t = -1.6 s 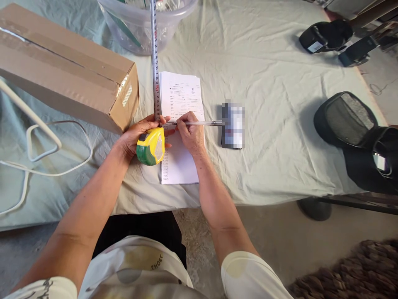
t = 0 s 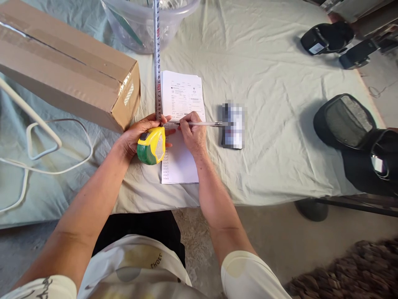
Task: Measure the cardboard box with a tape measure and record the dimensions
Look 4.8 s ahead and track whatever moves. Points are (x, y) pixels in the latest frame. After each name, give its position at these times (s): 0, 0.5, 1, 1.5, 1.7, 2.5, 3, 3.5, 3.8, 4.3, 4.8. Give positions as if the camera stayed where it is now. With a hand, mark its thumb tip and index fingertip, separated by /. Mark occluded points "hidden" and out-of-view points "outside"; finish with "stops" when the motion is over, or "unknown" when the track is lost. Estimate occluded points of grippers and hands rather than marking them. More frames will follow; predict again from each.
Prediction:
yellow and green tape measure: (151, 146) (151, 146) (151, 147) (151, 146) (151, 146) (151, 147) (151, 146) (151, 146) (151, 145) (151, 146) (144, 152)
silver pen: (200, 124) (199, 123) (199, 124) (200, 125) (200, 124) (201, 123) (200, 125) (203, 122) (203, 121) (207, 121) (211, 120)
left hand: (164, 125)/(163, 122) (164, 125)/(163, 121) (164, 126)/(164, 122) (164, 126)/(164, 123) (164, 127)/(163, 123) (164, 126)/(163, 123) (164, 126)/(164, 122) (164, 125)/(163, 121) (164, 125)/(163, 122) (161, 127)/(160, 123) (156, 131)/(158, 128)
right hand: (181, 119)/(183, 126) (179, 118)/(182, 126) (181, 118)/(184, 126) (185, 118)/(186, 126) (184, 118)/(185, 126) (181, 116)/(184, 125) (183, 119)/(184, 126) (188, 115)/(187, 122) (188, 110)/(185, 118) (194, 107)/(187, 115) (197, 108)/(190, 115)

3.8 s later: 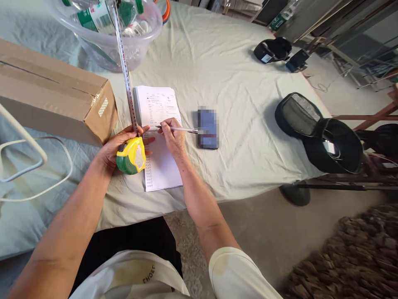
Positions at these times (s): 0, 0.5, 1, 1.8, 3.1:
yellow and green tape measure: (131, 156) (131, 157) (124, 163) stops
silver pen: (178, 129) (181, 128) (184, 127) (184, 127) (181, 136)
left hand: (141, 136)/(140, 133) (139, 138)/(137, 135) (134, 142)/(135, 139) stops

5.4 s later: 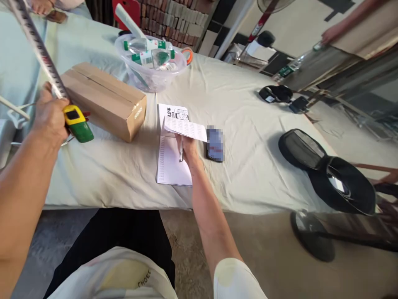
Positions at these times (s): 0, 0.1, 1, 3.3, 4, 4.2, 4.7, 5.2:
yellow and green tape measure: (78, 123) (75, 124) (86, 158) (25, 234) (111, 221) (108, 220) (108, 212) (152, 158)
silver pen: hidden (184, 149) hidden (176, 139) (184, 135) (181, 135) (162, 136) (190, 141)
brown cardboard box: (104, 100) (104, 100) hidden (128, 127) (134, 100) (125, 93) (108, 101) (108, 101)
left hand: (74, 105)/(62, 85) (72, 105)/(63, 88) (86, 132)/(87, 126) (63, 183)/(63, 189) (112, 189)/(116, 194) (112, 189)/(115, 193) (122, 178)/(120, 183) (161, 142)/(165, 140)

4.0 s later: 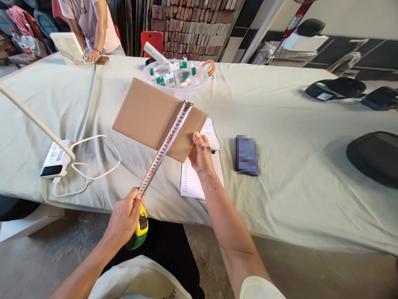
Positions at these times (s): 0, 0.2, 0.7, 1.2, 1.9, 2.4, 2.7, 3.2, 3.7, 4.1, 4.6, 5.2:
yellow and green tape measure: (139, 228) (136, 227) (136, 219) (176, 170) (173, 164) stops
silver pen: (208, 149) (205, 149) (185, 150) (215, 154) (218, 153) (218, 155) (216, 152) stops
brown cardboard box: (159, 119) (154, 114) (143, 118) stops
left hand: (140, 198)/(143, 203) (140, 198)/(142, 202) (149, 188)/(147, 193) (185, 156)/(189, 153) (187, 154)/(189, 149) (188, 154)/(190, 149) (187, 153)/(189, 149) (186, 153)/(187, 152) (186, 153)/(188, 151) (186, 152)/(190, 148) stops
right hand: (194, 132)/(197, 141) (195, 131)/(198, 139) (176, 140)/(182, 134) (199, 146)/(200, 146) (201, 140)/(201, 141) (199, 143)/(200, 143) (202, 145)/(201, 149) (201, 145)/(201, 148) (198, 148)/(200, 152) stops

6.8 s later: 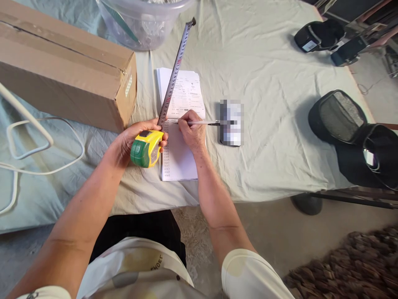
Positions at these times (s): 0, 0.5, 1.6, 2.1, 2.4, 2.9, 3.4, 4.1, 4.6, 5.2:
yellow and green tape measure: (146, 149) (147, 149) (147, 150) (145, 149) (144, 149) (145, 151) (110, 237) outside outside (140, 175)
silver pen: (200, 122) (200, 123) (201, 123) (199, 130) (189, 134) (182, 129) (174, 131) (172, 127) (172, 124) (192, 122)
left hand: (163, 132)/(170, 122) (163, 132)/(170, 122) (163, 131)/(170, 123) (162, 130)/(169, 123) (162, 132)/(166, 128) (161, 135)/(168, 126) (128, 203)/(131, 185) (96, 298)/(97, 287) (92, 286)/(90, 274) (153, 154)/(159, 142)
right hand: (182, 121)/(184, 126) (182, 121)/(184, 126) (183, 122)/(185, 126) (179, 113)/(177, 113) (172, 115)/(168, 113) (177, 111)/(172, 106) (175, 111)/(169, 104) (171, 117)/(168, 109) (172, 116)/(168, 109) (191, 113)/(192, 101)

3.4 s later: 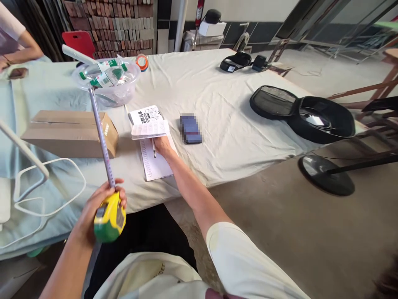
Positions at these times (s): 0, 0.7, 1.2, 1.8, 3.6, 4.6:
yellow and green tape measure: (110, 218) outside outside (126, 175) (60, 172) (72, 168)
silver pen: (154, 148) (152, 145) (150, 143) (164, 138) (148, 149) (113, 145)
left hand: (119, 192)/(121, 182) (105, 274)/(106, 273) (100, 261)/(100, 258) (131, 158)/(136, 152) (55, 156)/(46, 145) (72, 155)/(69, 141)
right hand: (149, 134)/(145, 131) (148, 139)/(145, 135) (148, 138)/(144, 134) (160, 132)/(158, 125) (132, 147)/(138, 137) (100, 151)/(110, 129)

